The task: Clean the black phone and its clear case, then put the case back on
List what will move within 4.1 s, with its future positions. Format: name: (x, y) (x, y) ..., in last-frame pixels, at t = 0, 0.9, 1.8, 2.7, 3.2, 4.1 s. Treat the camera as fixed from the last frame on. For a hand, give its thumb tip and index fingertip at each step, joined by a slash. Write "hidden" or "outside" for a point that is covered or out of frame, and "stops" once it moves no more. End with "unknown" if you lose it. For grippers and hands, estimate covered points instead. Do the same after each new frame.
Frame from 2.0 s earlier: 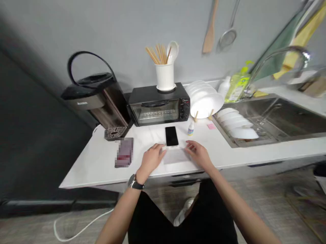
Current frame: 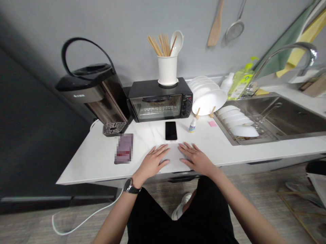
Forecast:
small white spray bottle: (193, 125) (193, 125) (193, 125) (187, 129) (186, 178) (192, 174)
left hand: (169, 162)/(171, 150) (167, 164)/(169, 149) (167, 167)/(167, 147) (161, 159)/(162, 145) (182, 179)/(174, 180) (160, 149)/(159, 148)
right hand: (183, 162)/(177, 148) (182, 161)/(179, 146) (183, 164)/(180, 144) (184, 129)/(183, 129) (179, 183)/(184, 177) (193, 163)/(186, 166)

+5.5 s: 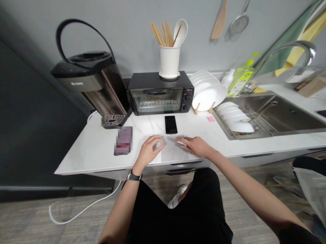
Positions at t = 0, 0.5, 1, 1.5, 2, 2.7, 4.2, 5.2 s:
black phone: (171, 124) (171, 124) (171, 124) (171, 123) (169, 121) (173, 121) (174, 116) (171, 113)
clear phone case: hidden hidden hidden hidden hidden (173, 123) (174, 117) (173, 116)
small white spray bottle: (182, 144) (183, 150) (192, 140) (197, 118) stops
left hand: (163, 145)/(163, 144) (178, 150)/(177, 149) (172, 133)/(174, 131) (175, 125)/(166, 119) (167, 129)/(166, 119) (172, 128)/(170, 116) (174, 122)/(167, 112) (173, 121)/(170, 108)
right hand: (180, 147)/(175, 141) (182, 155)/(176, 142) (186, 141)/(182, 134) (191, 120)/(204, 107) (177, 119)/(172, 118) unknown

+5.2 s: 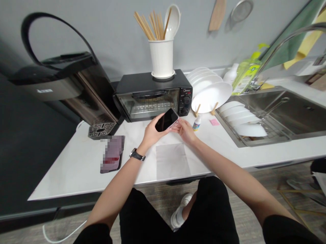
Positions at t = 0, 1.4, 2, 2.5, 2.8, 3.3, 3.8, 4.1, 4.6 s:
black phone: (167, 120) (150, 114) (169, 131) (170, 133) (170, 134) (164, 135) stops
clear phone case: (169, 123) (169, 136) (172, 139) (170, 138) (171, 139) (166, 141) (159, 154) (169, 153) (168, 156)
gray cleaning cloth: (172, 161) (172, 161) (172, 161) (172, 161) (172, 161) (172, 161) (181, 158) (185, 148) (183, 150)
left hand: (170, 130)/(165, 114) (159, 121)/(148, 104) (171, 140)/(172, 127) (172, 143)/(173, 131) (171, 144)/(173, 130) (167, 156)/(156, 134) (156, 168)/(151, 151) (169, 169)/(164, 145) (165, 167)/(158, 141)
right hand: (177, 117)/(175, 123) (178, 126)/(177, 117) (178, 125)/(173, 120) (177, 125)/(172, 121) (176, 126)/(172, 122) (172, 128)/(169, 123) (192, 153)/(192, 154) (182, 147)/(181, 148) (184, 150)/(180, 149)

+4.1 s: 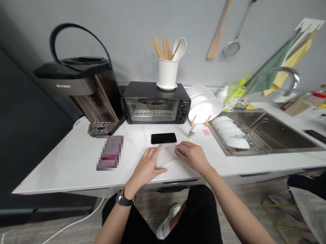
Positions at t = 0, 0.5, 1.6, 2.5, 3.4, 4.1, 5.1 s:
gray cleaning cloth: (181, 152) (179, 154) (168, 154) (161, 158) (156, 161) (173, 153) (157, 163)
left hand: (165, 170)/(162, 147) (161, 168)/(158, 143) (161, 168)/(158, 142) (161, 168)/(158, 141) (161, 169)/(159, 143) stops
right hand: (179, 150)/(178, 151) (179, 154)/(176, 153) (168, 156)/(165, 156) (164, 155)/(163, 159) (159, 159)/(158, 162) (175, 153)/(173, 156) (162, 161)/(161, 163)

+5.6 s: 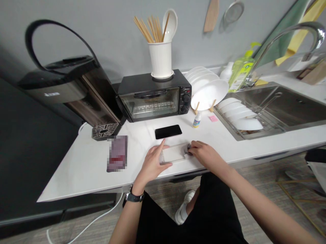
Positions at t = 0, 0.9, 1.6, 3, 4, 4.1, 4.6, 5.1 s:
gray cleaning cloth: (187, 149) (188, 149) (181, 150) (164, 155) (166, 156) (174, 150) (163, 157) (185, 144)
right hand: (190, 152)/(190, 156) (192, 150)/(192, 155) (186, 155)/(187, 159) (167, 159)/(166, 162) (170, 158)/(170, 163) (178, 155)/(178, 161) (165, 154)/(164, 157) (187, 145)/(185, 148)

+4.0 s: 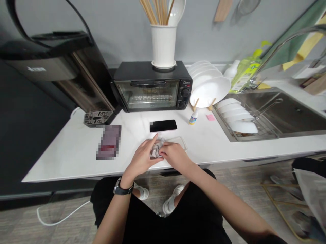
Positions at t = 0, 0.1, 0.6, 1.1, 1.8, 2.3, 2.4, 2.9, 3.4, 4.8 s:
gray cleaning cloth: (157, 148) (167, 144) (154, 149) (178, 138) (177, 141) (156, 148) (160, 146) (161, 143) (178, 141) (162, 145)
right hand: (161, 151)/(161, 156) (170, 149)/(169, 154) (157, 146)/(156, 150) (180, 140)/(178, 142) (180, 144)/(177, 147) (157, 151)/(156, 153) (163, 151)/(161, 153) (165, 141)/(163, 143) (182, 142)/(180, 146) (167, 149)/(165, 151)

